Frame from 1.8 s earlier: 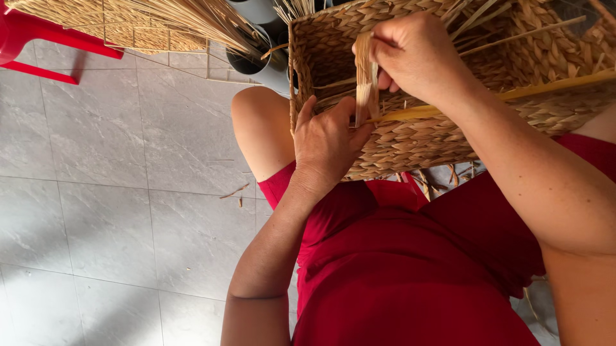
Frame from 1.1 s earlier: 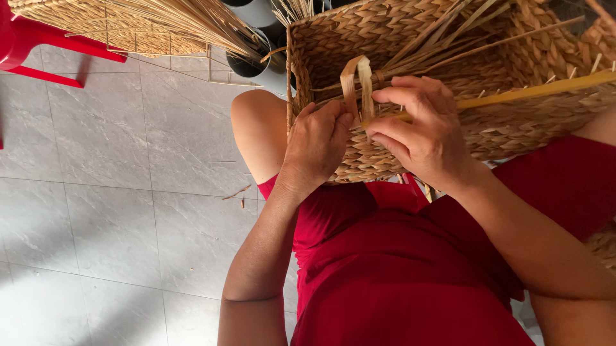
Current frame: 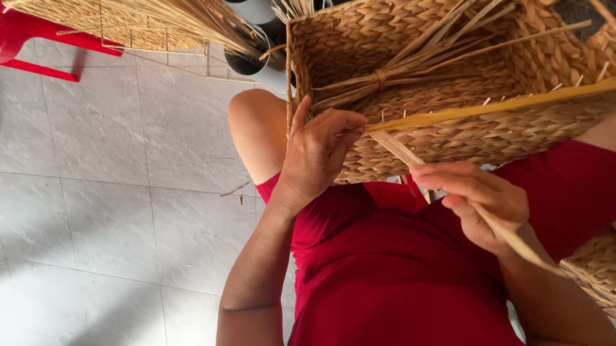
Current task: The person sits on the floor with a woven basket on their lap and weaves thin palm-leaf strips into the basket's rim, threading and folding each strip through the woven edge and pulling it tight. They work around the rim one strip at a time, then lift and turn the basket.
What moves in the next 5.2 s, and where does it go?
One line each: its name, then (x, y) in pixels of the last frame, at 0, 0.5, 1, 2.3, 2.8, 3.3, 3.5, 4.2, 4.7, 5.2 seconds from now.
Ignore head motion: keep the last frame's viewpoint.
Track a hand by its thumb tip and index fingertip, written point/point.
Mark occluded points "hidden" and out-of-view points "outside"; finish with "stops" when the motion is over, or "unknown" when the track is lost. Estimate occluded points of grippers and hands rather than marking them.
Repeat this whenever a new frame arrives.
rectangular woven basket: (452, 82) (406, 137) (408, 133) (516, 49) (546, 6) outside outside outside outside outside
flat pale palm-leaf strip: (467, 197) (382, 162) (359, 106) (397, 64) (423, 42) (527, 102) outside hidden outside outside
left hand: (356, 133)/(360, 122) (356, 164)/(356, 156) (360, 157)/(354, 150) (400, 105)/(394, 95) (412, 67)/(396, 71) outside outside outside outside outside
right hand: (444, 203)/(426, 186) (362, 158)/(361, 160) (364, 88)/(364, 85) (404, 60)/(397, 50) (419, 124)/(438, 116) (471, 69)/(457, 42) outside/(561, 18) outside outside outside

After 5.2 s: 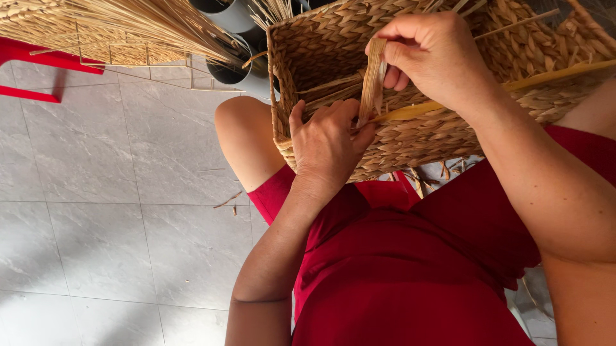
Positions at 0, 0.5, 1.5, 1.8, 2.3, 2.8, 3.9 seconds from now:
rectangular woven basket: (431, 79) (433, 105) (471, 110) (458, 95) (446, 113) (449, 132) (534, 127)
flat pale palm-leaf strip: (373, 67) (376, 107) (472, 184) (443, 174) (442, 202) (419, 135) (481, 121)
left hand: (374, 125)/(360, 118) (379, 149)/(365, 141) (411, 139)/(400, 143) (396, 124)/(385, 129) (388, 156)/(391, 146) (395, 176)/(394, 167) (483, 166)/(472, 161)
right hand: (383, 47)/(373, 48) (383, 96)/(375, 93) (486, 204)/(495, 199) (430, 161)/(422, 155) (423, 199)/(422, 193) (408, 136)/(406, 132) (487, 105)/(481, 100)

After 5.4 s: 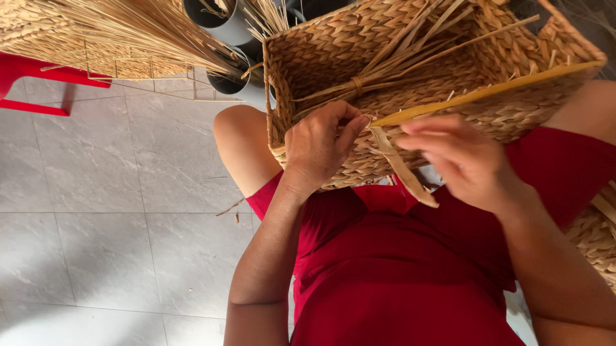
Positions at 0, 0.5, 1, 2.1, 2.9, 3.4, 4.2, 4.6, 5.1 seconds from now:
rectangular woven basket: (424, 84) (421, 83) (412, 78) (422, 98) (422, 116) (422, 113) (421, 112) (421, 118) (423, 119)
flat pale palm-leaf strip: (399, 168) (430, 159) (424, 147) (378, 58) (387, 112) (381, 111) (380, 122) (410, 172) (416, 162)
left hand: (365, 120)/(356, 120) (357, 128)/(355, 120) (235, 151)/(244, 148) (378, 129)/(373, 127) (390, 149)/(373, 143) (385, 149)/(366, 139) (374, 137)/(367, 139) (377, 143)/(372, 145) (380, 158)/(380, 146)
right hand: (418, 148)/(403, 144) (408, 160)/(404, 155) (405, 149)/(396, 143) (380, 81)/(393, 30) (391, 97)/(381, 94) (385, 105)/(374, 98) (380, 158)/(389, 156) (433, 162)/(414, 160) (423, 180)/(421, 174)

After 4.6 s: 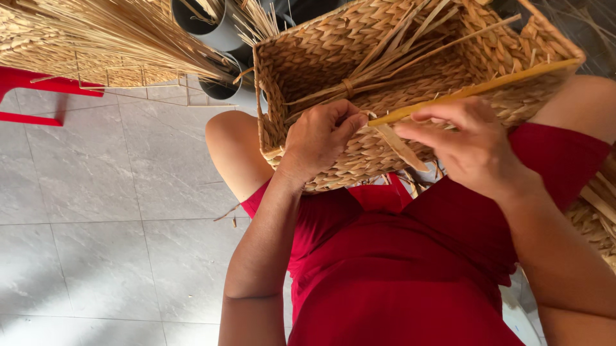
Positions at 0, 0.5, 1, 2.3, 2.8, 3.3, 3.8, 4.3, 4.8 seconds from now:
rectangular woven basket: (407, 88) (408, 87) (411, 91) (415, 105) (414, 109) (414, 107) (411, 96) (412, 102) (408, 98)
flat pale palm-leaf strip: (399, 147) (405, 135) (386, 115) (377, 117) (383, 130) (412, 156) (385, 93) (379, 108) (383, 108)
left hand: (364, 118)/(360, 123) (368, 133)/(367, 120) (377, 136)/(373, 121) (382, 147)/(368, 128) (380, 137)/(373, 133) (385, 140)/(381, 130) (387, 124)/(377, 122) (381, 124)/(374, 126) (389, 136)/(376, 122)
right hand: (423, 134)/(403, 132) (414, 154)/(411, 147) (391, 101)/(387, 97) (381, 109)/(370, 103) (392, 153)/(397, 142) (451, 171)/(453, 167) (393, 92)/(393, 80) (380, 98)/(370, 94) (391, 101)/(381, 93)

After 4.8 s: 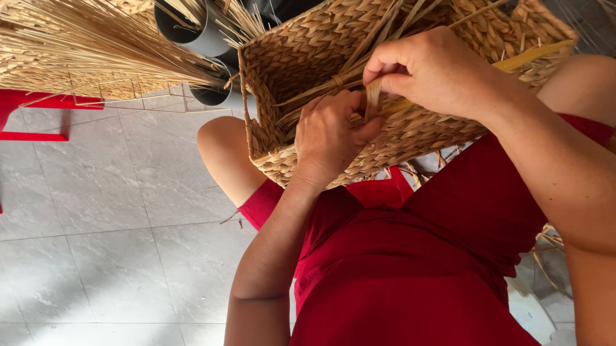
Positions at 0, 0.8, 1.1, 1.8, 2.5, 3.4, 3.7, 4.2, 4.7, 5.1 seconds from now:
rectangular woven basket: (397, 81) (395, 63) (396, 60) (399, 58) (399, 44) (400, 52) (402, 48) (402, 42) stops
flat pale palm-leaf strip: (372, 94) (372, 90) (376, 92) (393, 102) (404, 72) (383, 68) (382, 78) (385, 76) (390, 83) (400, 89)
left hand: (382, 122)/(367, 109) (376, 112)/(360, 96) (365, 97)/(363, 96) (373, 89)/(364, 98) (381, 89)/(378, 78) (388, 95)/(374, 85) (385, 93)/(369, 79) (385, 84)/(372, 76) (385, 74)/(377, 80) (389, 73)/(379, 66)
right hand: (379, 85)/(368, 78) (378, 88)/(377, 82) (381, 90)/(378, 84) (395, 113)/(407, 108) (416, 53)/(432, 53) (391, 53)/(381, 49) (388, 72)/(378, 66) (391, 73)/(381, 73) (394, 104)/(403, 83) (400, 96)/(415, 91)

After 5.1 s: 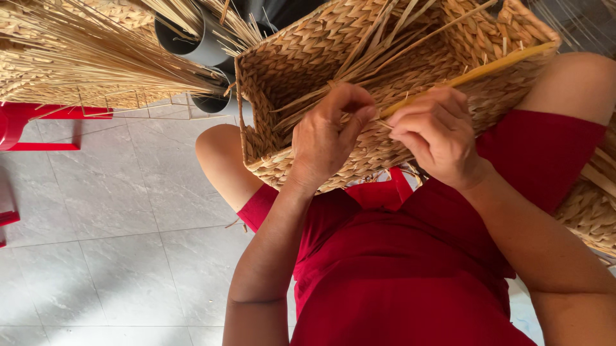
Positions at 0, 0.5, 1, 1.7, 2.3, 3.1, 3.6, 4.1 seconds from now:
flat pale palm-leaf strip: (384, 124) (388, 96) (389, 85) (384, 102) (383, 104) (391, 108) (397, 112) hidden
left hand: (372, 110)/(364, 102) (376, 113)/(371, 105) (387, 98)/(377, 104) (391, 116)/(378, 106) (384, 116)/(373, 95) (382, 103)/(379, 95) (381, 111)/(382, 96) (382, 114)/(384, 98)
right hand: (384, 129)/(397, 127) (396, 77)/(406, 79) (401, 83)/(397, 80) (396, 93)/(390, 87) (393, 99)/(392, 94) (394, 112)/(406, 107) (405, 117)/(412, 106) (390, 108)/(396, 107)

